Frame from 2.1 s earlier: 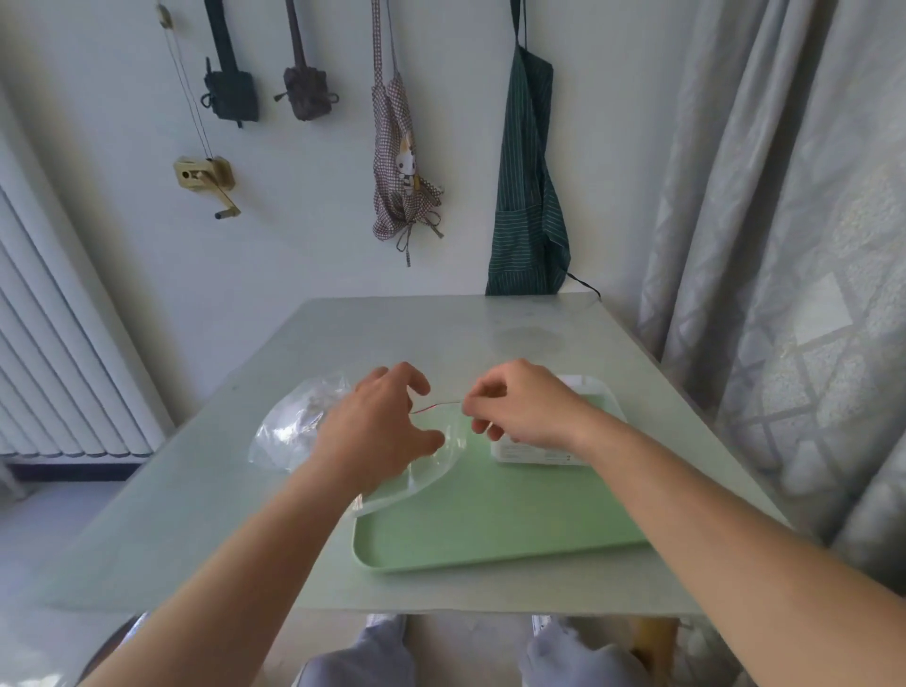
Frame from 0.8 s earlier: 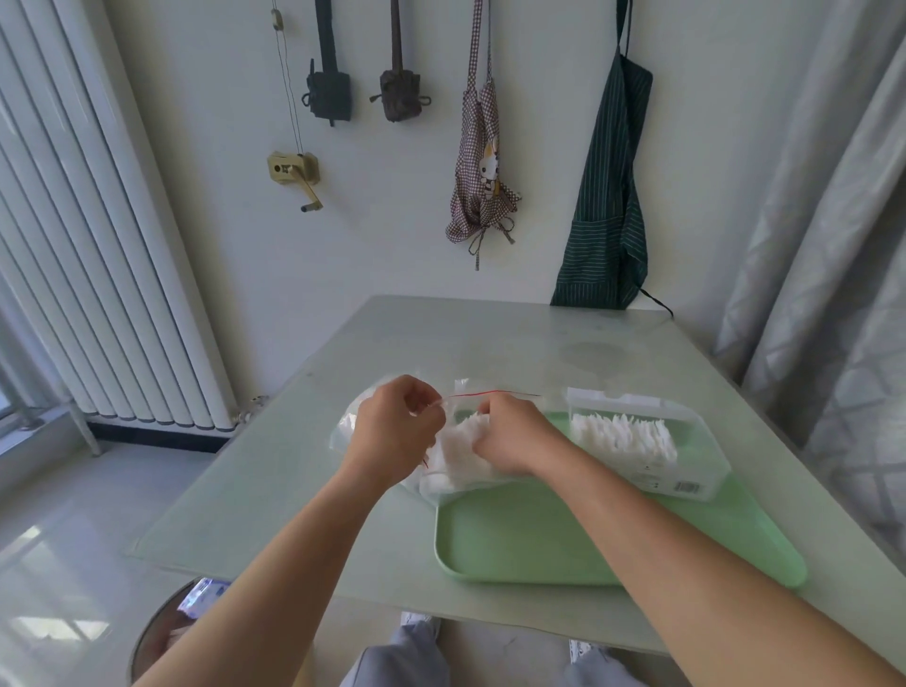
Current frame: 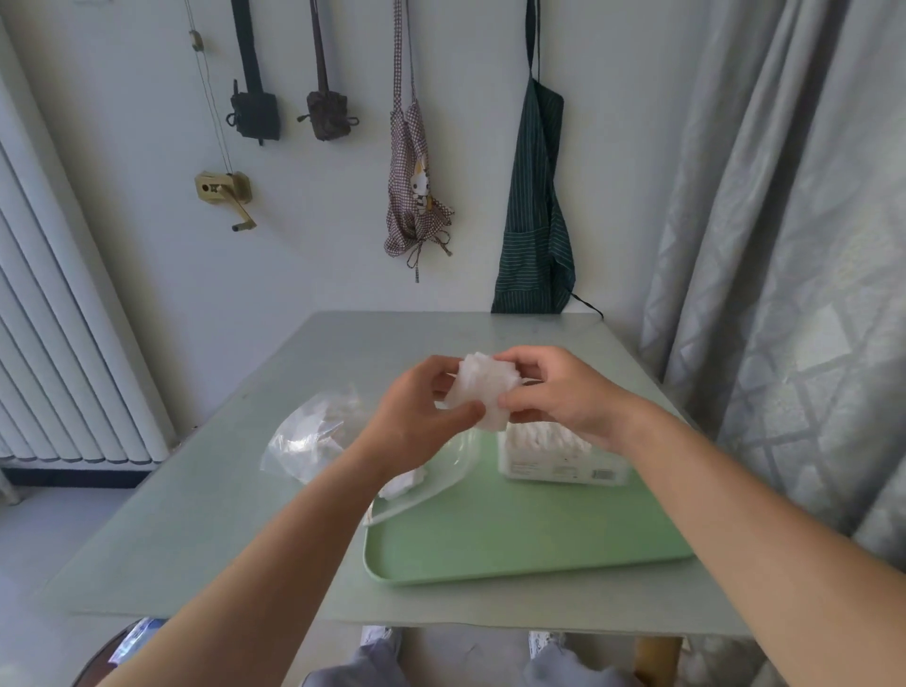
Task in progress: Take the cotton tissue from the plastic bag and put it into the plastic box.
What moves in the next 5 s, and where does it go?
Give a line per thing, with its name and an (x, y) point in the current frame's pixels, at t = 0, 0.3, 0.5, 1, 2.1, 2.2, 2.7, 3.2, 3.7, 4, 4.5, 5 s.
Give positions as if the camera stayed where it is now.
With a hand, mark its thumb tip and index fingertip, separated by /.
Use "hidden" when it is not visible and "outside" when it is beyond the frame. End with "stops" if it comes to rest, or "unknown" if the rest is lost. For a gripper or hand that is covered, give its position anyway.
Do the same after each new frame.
clear plastic zip bag: (328, 439) (328, 439) (328, 439) (328, 439) (328, 439) (328, 439) (375, 470) (367, 474) (369, 477) (375, 475) (329, 448) (329, 448)
small white cotton tissue stack: (483, 388) (546, 386) (602, 378) (600, 411) hidden hidden hidden hidden hidden hidden hidden hidden
small white cotton tissue stack: hidden hidden hidden hidden hidden hidden hidden hidden (375, 469) (396, 468) (556, 389) (655, 387)
left hand: (478, 411)/(467, 373) (541, 401)/(527, 373) (540, 404)/(520, 377) (529, 447)/(508, 407) (477, 438)/(473, 386) (450, 449)/(446, 400) (365, 438)/(375, 430) (357, 434)/(364, 424) (363, 435)/(368, 427) (376, 430)/(382, 422) (485, 421)/(465, 396) (616, 450)/(620, 408)
right hand: (497, 403)/(482, 373) (550, 390)/(543, 371) (606, 377)/(615, 374) (600, 413)/(624, 407) (558, 399)/(565, 413) (507, 414)/(507, 428) (416, 459)/(405, 449) (389, 474)/(394, 480) (358, 484)/(370, 493) (392, 478)/(392, 467) (547, 402)/(569, 392) (642, 394)/(652, 385)

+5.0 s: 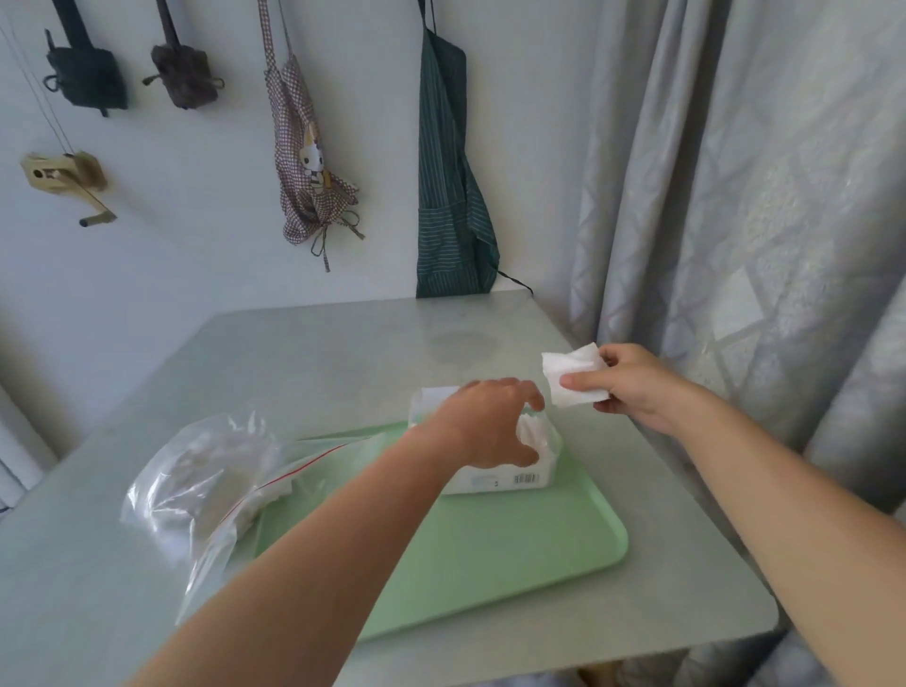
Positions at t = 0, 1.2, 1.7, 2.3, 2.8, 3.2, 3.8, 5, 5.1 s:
clear plastic zip bag: (219, 489) (219, 489) (219, 489) (219, 489) (219, 489) (262, 486) (251, 476) stops
small white cotton tissue stack: (573, 375) (522, 420) (524, 441) hidden hidden hidden hidden hidden hidden
left hand: (535, 453)/(538, 404) (509, 473)/(515, 447) (500, 468)/(515, 442) (491, 461)/(497, 401) (297, 504)/(291, 452) (188, 473)/(188, 471) (164, 542)/(180, 551) (170, 489)/(186, 525) (168, 488)/(188, 525)
right hand: (560, 385)/(571, 372) (531, 419)/(524, 403) (513, 439)/(529, 430) (528, 389)/(531, 408) (348, 494)/(319, 514) (303, 494)/(280, 518) (272, 477)/(276, 460) (233, 453)/(224, 448) (218, 452)/(213, 455)

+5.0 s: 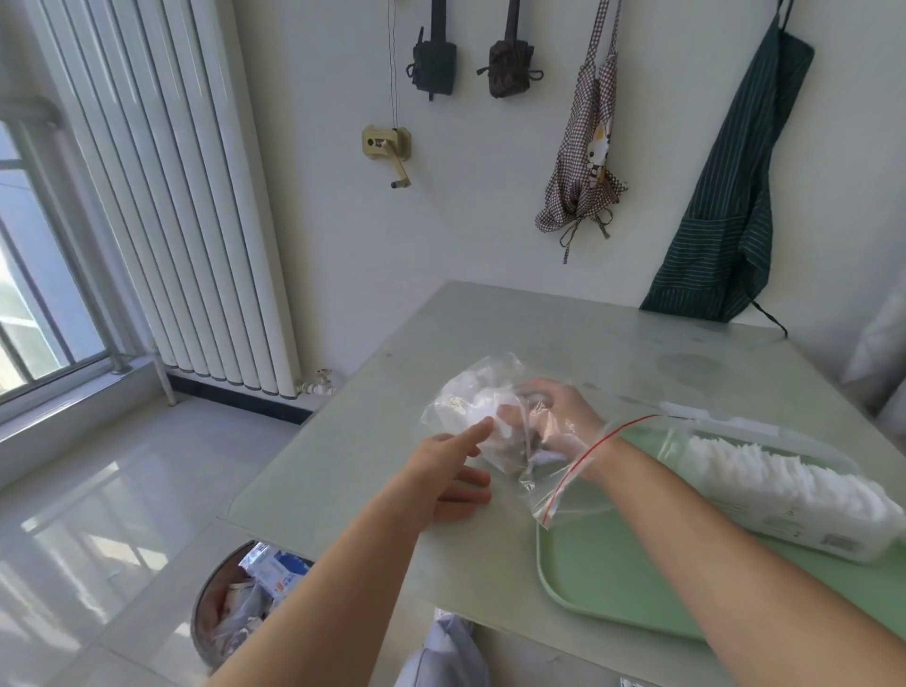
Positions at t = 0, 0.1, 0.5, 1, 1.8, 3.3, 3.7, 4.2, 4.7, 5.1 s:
thick white cotton tissue bunch: (505, 429) (507, 430) (522, 429) (516, 444) (541, 465) (727, 402) (752, 407) (805, 408) (797, 431) (790, 440)
left hand: (493, 419)/(482, 454) (490, 418)/(483, 454) (496, 416)/(483, 452) (505, 423)/(484, 448) (500, 431)/(481, 444) (708, 386)/(717, 388) (706, 382)/(726, 392) (717, 394)/(716, 397) (756, 425)/(777, 415) (749, 405)/(755, 411)
right hand: (522, 406)/(510, 399) (518, 401)/(509, 402) (547, 412)/(526, 421) (525, 431)/(533, 438) (532, 462)/(527, 454) (783, 435)/(763, 394) (832, 446)/(769, 394) outside/(834, 373) (847, 451)/(798, 409) (844, 468)/(816, 428)

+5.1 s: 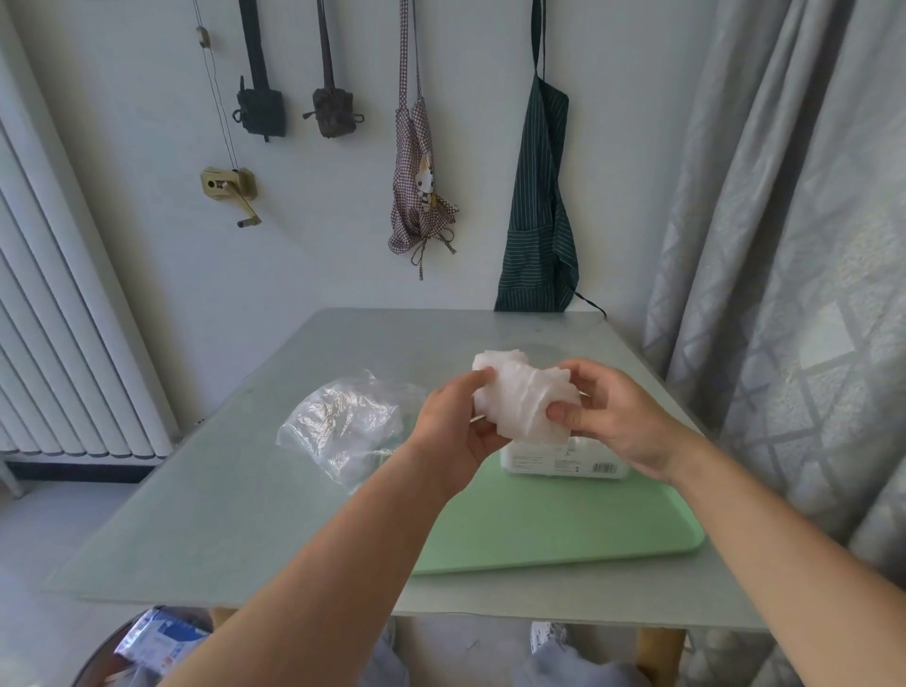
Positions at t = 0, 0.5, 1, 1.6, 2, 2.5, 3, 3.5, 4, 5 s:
thick white cotton tissue bunch: (524, 398) (548, 395) (549, 382) (554, 363) (547, 379) (547, 368) (547, 375) (551, 362) (544, 367) (526, 399)
left hand: (495, 377)/(506, 381) (521, 393)/(526, 388) (547, 366)/(543, 374) (537, 354)/(545, 365) (538, 376)/(553, 383) (526, 373)/(529, 385) (537, 374)/(548, 371) (556, 360)/(553, 353) (508, 386)/(516, 394) (534, 451)/(532, 418)
right hand: (547, 410)/(541, 385) (570, 399)/(546, 374) (560, 381)/(551, 365) (578, 360)/(572, 354) (557, 380)/(548, 344) (583, 349)/(579, 331) (558, 369)/(568, 352) (553, 367)/(536, 329) (536, 361)/(536, 364) (522, 411)/(539, 399)

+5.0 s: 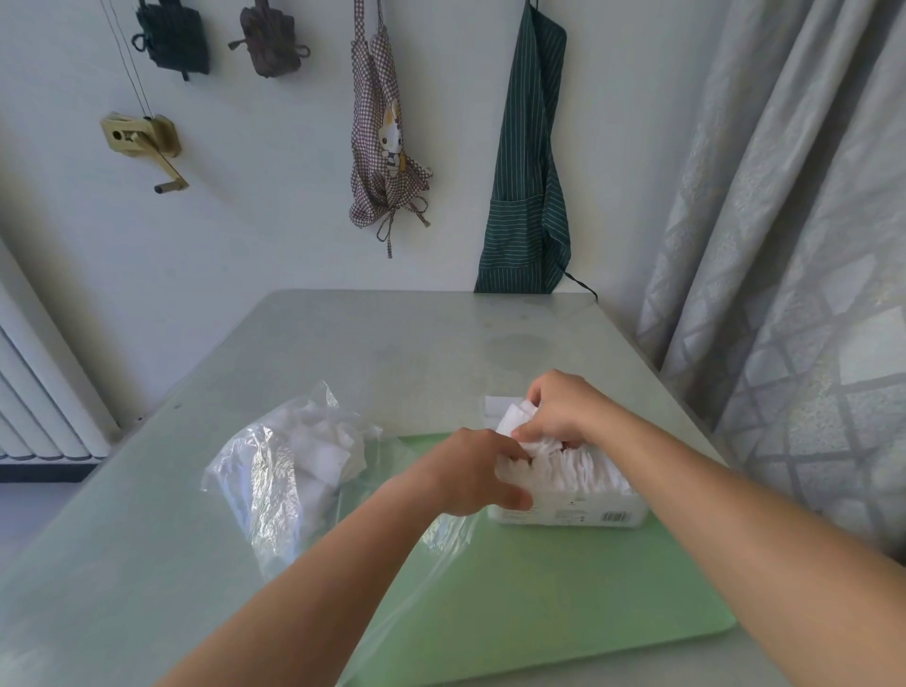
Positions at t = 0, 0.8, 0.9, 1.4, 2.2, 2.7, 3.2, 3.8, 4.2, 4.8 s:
clear plastic zip bag: (304, 479) (304, 479) (304, 479) (304, 479) (299, 480) (327, 474) (324, 477) (319, 487) (314, 484) (300, 468)
thick white cotton tissue bunch: (518, 422) (497, 435) stops
white cotton tissue bunch: hidden hidden hidden hidden hidden hidden (320, 461) (319, 465) (353, 480) (461, 541)
left hand: (531, 499)/(527, 449) (518, 490)/(484, 429) (518, 490)/(484, 429) (519, 490)/(482, 428) (342, 557)/(344, 550) (204, 505)/(213, 495) (299, 520)/(287, 517) (306, 522)/(292, 508) (301, 512)/(298, 513) (323, 495)/(298, 466)
right hand: (514, 440)/(534, 421) (500, 442)/(515, 429) (503, 438)/(507, 427) (504, 442)/(512, 444) (419, 566)/(401, 584) (358, 492)/(350, 452) (318, 466)/(337, 439) (322, 471)/(340, 465) (365, 489)/(339, 480) (470, 527)/(466, 526)

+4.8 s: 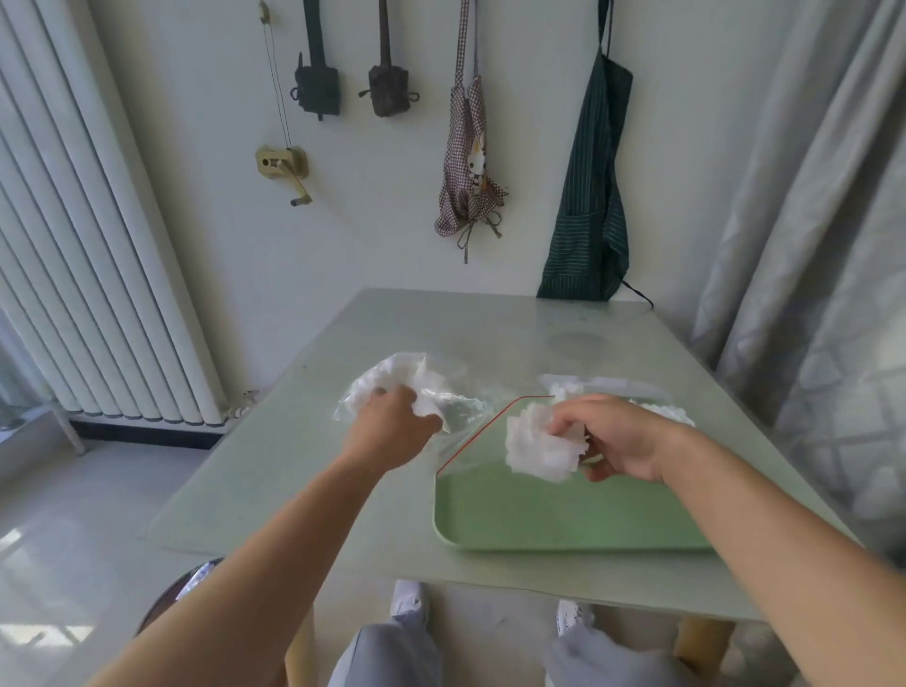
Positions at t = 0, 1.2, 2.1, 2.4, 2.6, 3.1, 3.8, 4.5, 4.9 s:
white cotton tissue bunch: (544, 442) (543, 395) (541, 414) (534, 414) (529, 412) (528, 411) (548, 420) (571, 424) (567, 397)
left hand: (436, 415)/(414, 398) (531, 391)/(552, 384) (537, 387)/(553, 391) (527, 385)/(546, 385) (522, 383)/(541, 382) (519, 381)/(536, 378) (526, 424)/(559, 404) (575, 422)/(562, 399) (565, 388)/(552, 383)
right hand: (550, 434)/(548, 431) (555, 391)/(570, 388) (553, 419)/(571, 402) (554, 422)/(567, 403) (549, 429)/(563, 403) (548, 422)/(561, 413) (557, 422)/(567, 407) (570, 418)/(572, 404) (588, 397)/(564, 389)

